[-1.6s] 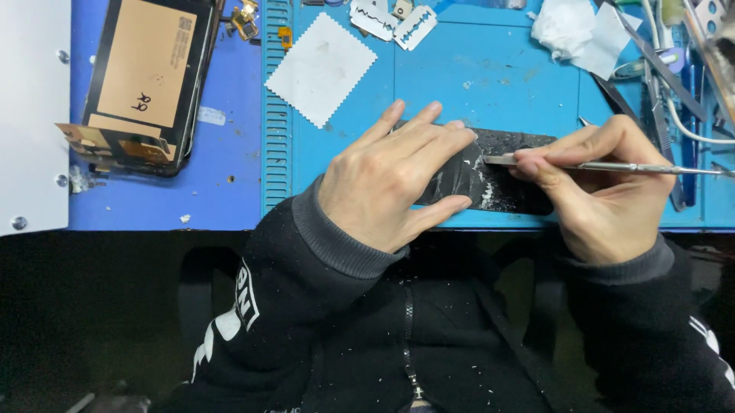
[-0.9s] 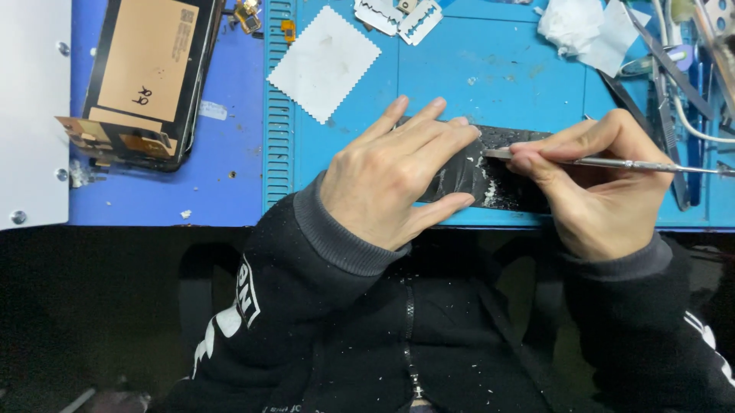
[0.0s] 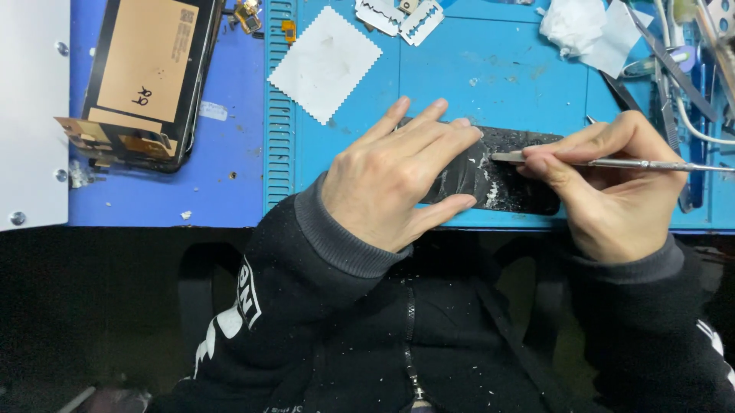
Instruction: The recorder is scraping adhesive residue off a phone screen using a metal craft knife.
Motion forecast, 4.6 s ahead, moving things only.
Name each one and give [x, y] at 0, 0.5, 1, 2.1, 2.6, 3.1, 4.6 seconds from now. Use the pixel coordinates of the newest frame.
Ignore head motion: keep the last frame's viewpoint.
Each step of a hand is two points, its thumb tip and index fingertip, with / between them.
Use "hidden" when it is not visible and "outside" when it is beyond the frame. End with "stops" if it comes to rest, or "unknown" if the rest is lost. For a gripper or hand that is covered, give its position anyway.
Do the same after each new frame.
metal craft knife: [617, 163] [617, 159] [636, 153] [616, 147] [607, 158] [594, 166] [598, 171]
right hand: [540, 151]/[574, 155] [539, 150]/[575, 155] [573, 142]/[605, 145] [586, 142]/[610, 137] [556, 151]/[593, 144] [537, 157]/[574, 161] [530, 158]/[569, 167]

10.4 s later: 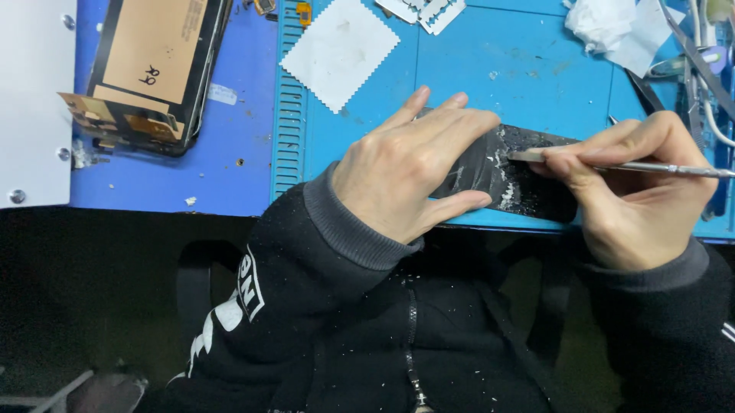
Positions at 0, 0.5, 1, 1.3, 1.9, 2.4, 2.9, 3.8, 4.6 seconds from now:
metal craft knife: [634, 166] [632, 166] [626, 167] [621, 159] [622, 165] [623, 160] [621, 161] [636, 162] [628, 161]

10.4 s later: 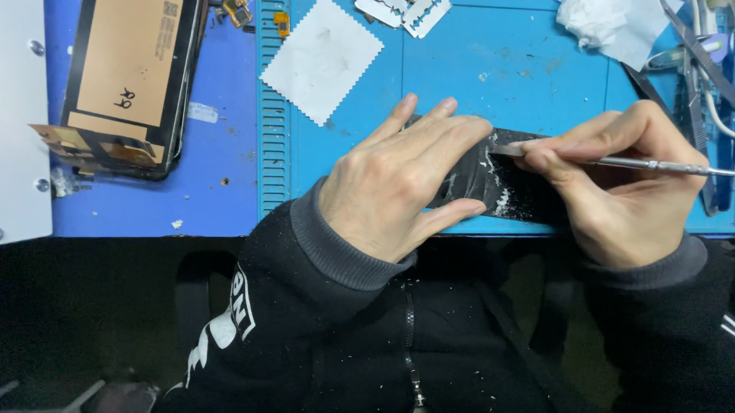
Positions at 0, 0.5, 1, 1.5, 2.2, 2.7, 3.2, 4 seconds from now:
metal craft knife: [620, 162] [621, 163] [620, 163] [619, 167] [617, 163] [618, 163] [624, 163] [644, 147]
black phone screen panel: [485, 171] [484, 172] [481, 173] [483, 173] [480, 173] [480, 173] [486, 172] [506, 174]
right hand: [550, 148]/[591, 155] [551, 147]/[593, 153] [550, 149]/[589, 154] [548, 150]/[588, 157] [543, 147]/[583, 156] [543, 147]/[585, 156] [549, 144]/[591, 150] [579, 140]/[620, 137]

